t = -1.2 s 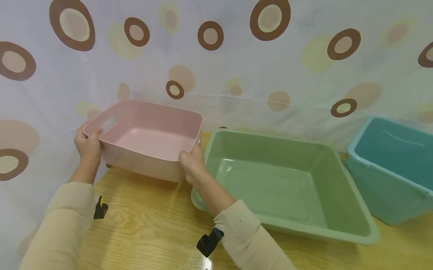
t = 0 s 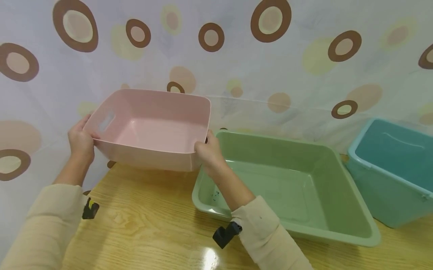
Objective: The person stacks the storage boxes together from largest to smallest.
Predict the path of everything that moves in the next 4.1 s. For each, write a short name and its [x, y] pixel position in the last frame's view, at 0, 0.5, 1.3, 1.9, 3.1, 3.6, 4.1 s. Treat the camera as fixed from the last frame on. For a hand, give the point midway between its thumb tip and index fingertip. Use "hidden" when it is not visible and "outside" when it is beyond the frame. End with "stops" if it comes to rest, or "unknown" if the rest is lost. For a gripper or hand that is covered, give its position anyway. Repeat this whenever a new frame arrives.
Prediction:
pink storage box with handle cutouts: [150, 130] [156, 123] [174, 125] [193, 126] [227, 133] [244, 137] [254, 138]
left hand: [102, 126] [108, 118] [125, 120] [144, 121] [178, 125] [190, 128] [198, 128]
right hand: [203, 139] [211, 129] [233, 127] [253, 130] [292, 135] [308, 140] [321, 142]

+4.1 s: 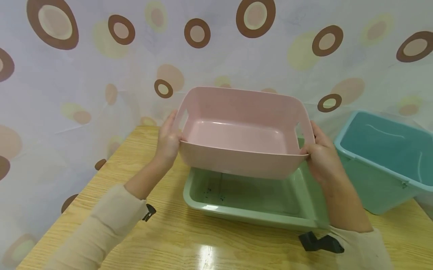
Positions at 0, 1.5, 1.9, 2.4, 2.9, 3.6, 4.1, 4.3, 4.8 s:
pink storage box with handle cutouts: [243, 133] [269, 146] [271, 152] [272, 158] [272, 163] [270, 168] [270, 171] stops
left hand: [186, 125] [213, 133] [216, 139] [218, 146] [219, 151] [219, 157] stops
right hand: [307, 135] [331, 147] [332, 151] [333, 159] unknown

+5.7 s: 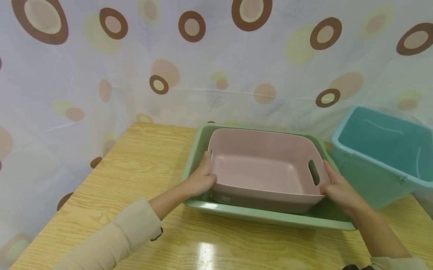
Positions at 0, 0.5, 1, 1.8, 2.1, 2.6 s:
right hand: [321, 172] [323, 173] [322, 170] [340, 162] [353, 164] unknown

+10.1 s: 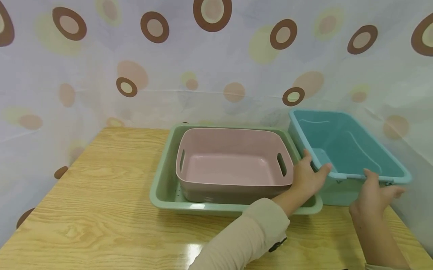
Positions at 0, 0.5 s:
right hand: [387, 179] [368, 176]

